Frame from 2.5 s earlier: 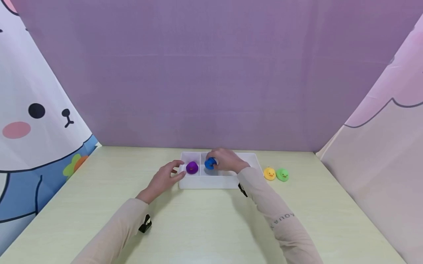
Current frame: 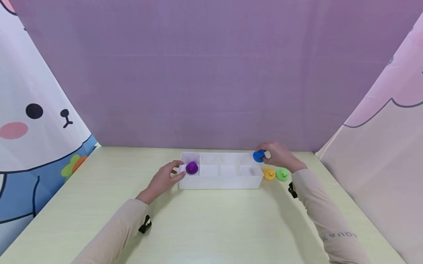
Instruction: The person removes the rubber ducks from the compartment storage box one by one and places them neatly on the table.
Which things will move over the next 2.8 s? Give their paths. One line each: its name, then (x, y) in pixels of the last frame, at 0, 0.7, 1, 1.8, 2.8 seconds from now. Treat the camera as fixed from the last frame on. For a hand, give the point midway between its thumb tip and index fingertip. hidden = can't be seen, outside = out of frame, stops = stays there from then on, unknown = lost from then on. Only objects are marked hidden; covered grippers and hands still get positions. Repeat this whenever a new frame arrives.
blue rubber duck: (259, 156) (279, 161) (285, 164) (296, 175) (296, 180)
right hand: (258, 157) (279, 163) (286, 166) (297, 175) (297, 181)

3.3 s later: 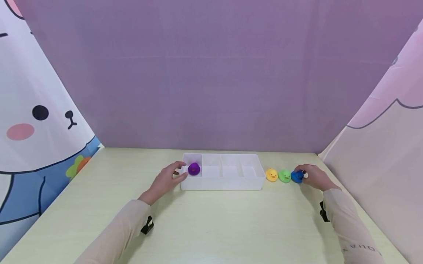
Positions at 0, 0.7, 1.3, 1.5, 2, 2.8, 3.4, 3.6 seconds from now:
right hand: (298, 177) (297, 174) (286, 172) (281, 172) (269, 171) (248, 167) (231, 168) unknown

